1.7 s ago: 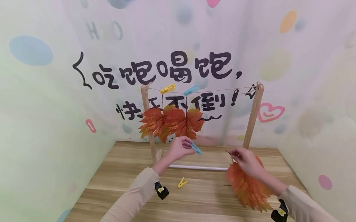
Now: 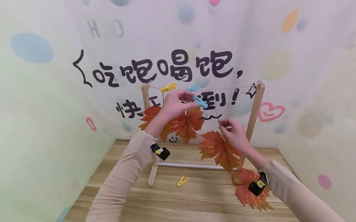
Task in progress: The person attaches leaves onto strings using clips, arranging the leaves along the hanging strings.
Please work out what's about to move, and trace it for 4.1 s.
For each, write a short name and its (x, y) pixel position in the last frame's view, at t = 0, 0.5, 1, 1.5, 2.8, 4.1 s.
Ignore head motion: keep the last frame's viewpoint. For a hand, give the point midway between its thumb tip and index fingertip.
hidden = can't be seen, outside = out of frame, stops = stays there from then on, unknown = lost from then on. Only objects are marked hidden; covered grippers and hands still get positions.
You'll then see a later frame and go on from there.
blue clothespin: (200, 102) (201, 84) (205, 80) (204, 82) (205, 84) (208, 87)
orange maple leaf: (222, 149) (216, 143) (213, 134) (211, 131) (208, 129) (206, 126)
left hand: (196, 101) (198, 83) (201, 79) (200, 80) (202, 81) (204, 82)
right hand: (218, 125) (215, 117) (212, 108) (211, 104) stops

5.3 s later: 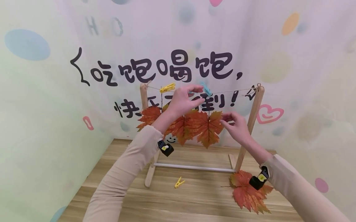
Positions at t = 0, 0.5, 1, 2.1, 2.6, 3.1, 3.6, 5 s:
orange maple leaf: (250, 191) (250, 191) (250, 191) (250, 191) (250, 191) (252, 190) (250, 191) (234, 190)
left hand: (203, 94) (195, 117) (187, 136) (180, 163) (176, 172) (178, 173) (178, 177) (182, 180)
right hand: (220, 118) (226, 135) (229, 151) (229, 181) (227, 186) (227, 187) (226, 187) (228, 168)

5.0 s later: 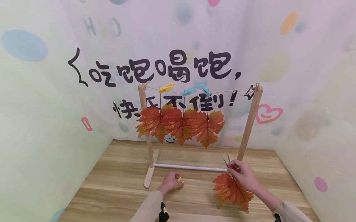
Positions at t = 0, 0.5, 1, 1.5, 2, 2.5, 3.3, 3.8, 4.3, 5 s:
yellow clothespin: (180, 181) (180, 180) (178, 181) (184, 166) (194, 151) (202, 137) (207, 108) (217, 97) (223, 91) (226, 84)
orange maple leaf: (233, 190) (232, 191) (231, 190) (232, 188) (231, 185) (233, 181) (234, 164) (233, 150) (233, 143) (231, 131)
left hand: (181, 180) (181, 182) (179, 181) (184, 166) (194, 151) (200, 138) (204, 109) (214, 97) (220, 90) (223, 83)
right hand: (227, 168) (226, 169) (226, 168) (226, 165) (227, 163) (228, 159) (232, 141) (235, 127) (236, 119) (234, 107)

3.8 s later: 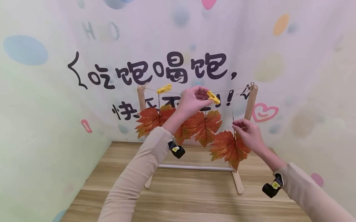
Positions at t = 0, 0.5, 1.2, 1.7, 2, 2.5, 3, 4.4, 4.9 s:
yellow clothespin: (214, 97) (219, 91) (222, 84) (222, 82) (224, 85) stops
orange maple leaf: (230, 147) (230, 141) (228, 130) (225, 128) stops
left hand: (210, 97) (216, 90) (219, 83) (218, 82) (220, 84) stops
right hand: (232, 125) (233, 117) (230, 106) (228, 104) stops

